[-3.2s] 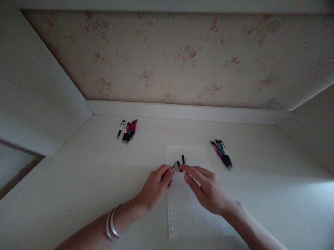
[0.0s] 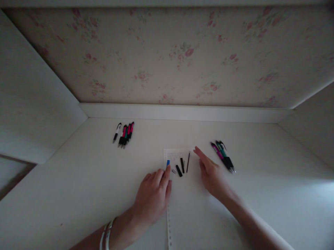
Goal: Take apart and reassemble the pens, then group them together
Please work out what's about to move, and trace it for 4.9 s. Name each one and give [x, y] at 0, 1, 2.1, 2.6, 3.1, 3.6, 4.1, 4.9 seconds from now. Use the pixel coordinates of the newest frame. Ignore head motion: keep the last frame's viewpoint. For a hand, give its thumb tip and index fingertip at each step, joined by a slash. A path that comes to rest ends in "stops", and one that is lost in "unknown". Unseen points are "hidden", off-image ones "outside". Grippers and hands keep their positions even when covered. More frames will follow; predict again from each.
blue pen barrel: [168, 165] [169, 173] stops
thin ink refill: [188, 162] [188, 162] [188, 162] [188, 162] [188, 162] [188, 162] [188, 157] [199, 177]
left hand: [169, 181]/[172, 167] [187, 226]/[183, 226] [187, 221]/[182, 223] [187, 221]/[183, 222] [183, 192]/[179, 204] [180, 188]/[179, 201] [182, 192]/[186, 189] [180, 185]/[178, 200]
right hand: [198, 163]/[192, 150] [208, 163]/[207, 165] [205, 163]/[202, 163] [200, 167]/[196, 167] [186, 192]/[179, 190] [190, 161]/[192, 167] [189, 159]/[192, 165] [198, 175]/[197, 176]

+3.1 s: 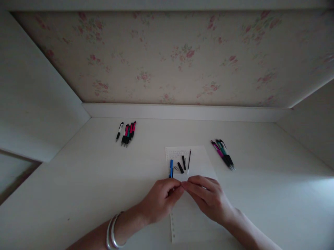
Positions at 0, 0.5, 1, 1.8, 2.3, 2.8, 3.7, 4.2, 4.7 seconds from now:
thin ink refill: [189, 160] [189, 160] [189, 155] [200, 172] [200, 173] [200, 173] [202, 164] [202, 163] [200, 164]
left hand: [185, 188]/[181, 199] [182, 184]/[181, 196] [184, 188]/[188, 186] [182, 181]/[180, 196] [180, 179]/[182, 193] [181, 180]/[180, 194] [167, 171]/[170, 165] [162, 168]/[166, 165] [167, 171]/[171, 169]
right hand: [188, 188]/[181, 185] [191, 159]/[193, 165] [190, 157]/[192, 163] [199, 172]/[198, 173] [200, 171]/[200, 173] [197, 173]/[196, 174] [197, 164]/[198, 166] stops

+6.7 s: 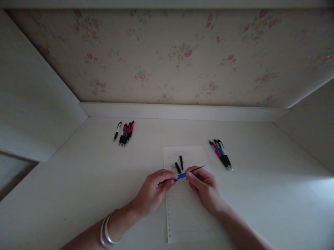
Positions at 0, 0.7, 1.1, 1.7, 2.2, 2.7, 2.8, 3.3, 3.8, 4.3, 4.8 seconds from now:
blue pen barrel: [176, 178] [176, 178] [175, 178] [173, 176] [171, 172] [175, 175] [174, 175] [175, 176] [175, 176] [171, 170] [171, 169]
thin ink refill: [194, 170] [196, 175] [191, 172] [180, 164] [177, 160] [183, 163] [183, 163] [184, 164] [183, 165] [177, 159] [177, 157]
black pen front tube: [182, 162] [182, 162] [182, 162] [182, 162] [182, 162] [182, 162] [182, 162] [182, 162] [182, 162] [182, 162] [188, 154]
left hand: [175, 180]/[178, 179] [176, 181]/[173, 171] [176, 181]/[175, 174] [175, 180]/[178, 177] [173, 176]/[175, 173] [176, 180]/[179, 176] [176, 180]/[179, 176] [177, 180]/[179, 178] [176, 180]/[179, 178] [171, 174]/[174, 171] [171, 173]/[174, 171]
right hand: [186, 173]/[185, 176] [186, 178]/[182, 180] [189, 173]/[184, 181] [190, 161]/[183, 163] [184, 161]/[179, 159] [193, 155]/[192, 152] [193, 155]/[192, 152] [190, 158]/[189, 154] [187, 160]/[187, 155] [185, 160]/[185, 154] [189, 157]/[186, 153]

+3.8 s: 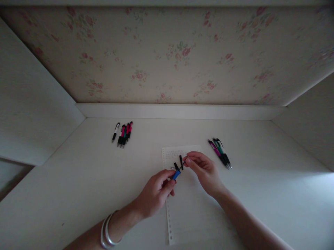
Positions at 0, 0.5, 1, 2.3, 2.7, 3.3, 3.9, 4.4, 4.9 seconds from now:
blue pen barrel: [175, 176] [171, 171] [170, 170] [175, 176] [174, 176] [166, 179] stops
thin ink refill: [183, 165] [177, 159] [176, 157] [183, 167] hidden hidden hidden hidden hidden
black pen front tube: [181, 162] [181, 162] [187, 154] [193, 156] [184, 164] [180, 169] stops
left hand: [176, 181]/[179, 178] [171, 175]/[174, 172] [171, 174]/[174, 172] [175, 180]/[179, 177] [175, 179]/[178, 177] [174, 178]/[176, 176] [176, 180]/[175, 179] [175, 179]/[177, 174] [175, 178]/[178, 180]
right hand: [187, 160]/[187, 155] [184, 160]/[185, 154] [189, 156]/[185, 152] [194, 156]/[190, 155] [184, 166]/[179, 164] [178, 171]/[174, 171] [176, 176]/[174, 174] [178, 173]/[174, 172] [175, 173]/[177, 173]

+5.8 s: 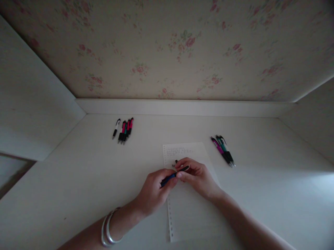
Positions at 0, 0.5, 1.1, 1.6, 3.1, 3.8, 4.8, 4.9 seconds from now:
blue pen barrel: [168, 179] [168, 179] [168, 178] [168, 179] [169, 182] [167, 171] [168, 179] [168, 179]
black pen front tube: [183, 170] [182, 170] [182, 169] [183, 170] [183, 174] [171, 160] [180, 169] [180, 169]
black rubber pen grip: [176, 162] [176, 162] [176, 162] [176, 162] [176, 162] [177, 162] [190, 155] [189, 155]
left hand: [179, 178]/[180, 179] [179, 177]/[182, 178] [179, 177]/[180, 179] [179, 178]/[181, 179] [180, 182]/[181, 187] [171, 167]/[172, 176] [179, 177]/[177, 186] [179, 177]/[176, 185]
right hand: [177, 175]/[178, 174] [180, 172]/[175, 165] [181, 173]/[179, 168] [181, 174]/[181, 174] [178, 177]/[176, 174] [182, 165]/[176, 163] [192, 154]/[193, 150] [192, 155]/[192, 151]

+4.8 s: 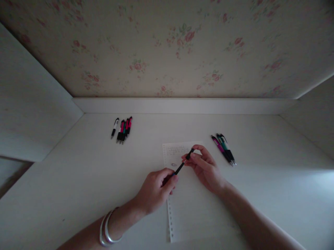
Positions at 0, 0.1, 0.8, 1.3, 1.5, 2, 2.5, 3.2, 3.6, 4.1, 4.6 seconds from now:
black rubber pen grip: [190, 154] [189, 155] [179, 169] [174, 163] [176, 163] [179, 168] [179, 169] stops
silver pen tip: [173, 165] [173, 165] [173, 165] [179, 163] [182, 162] [188, 161] [186, 163] hidden hidden hidden hidden
left hand: [178, 177]/[176, 186] [178, 177]/[176, 185] [179, 177]/[178, 183] [173, 171]/[175, 176] [174, 171]/[175, 177] [176, 174]/[176, 182] [177, 175]/[177, 182] [178, 177]/[178, 182] stops
right hand: [192, 153]/[193, 149] [192, 155]/[192, 150] [180, 173]/[181, 156] [176, 169]/[172, 167] [178, 164]/[174, 166] [187, 164]/[187, 149] [186, 167]/[186, 160] [185, 166]/[183, 166] [187, 165]/[182, 164] [185, 165]/[186, 169] [187, 164]/[182, 165]

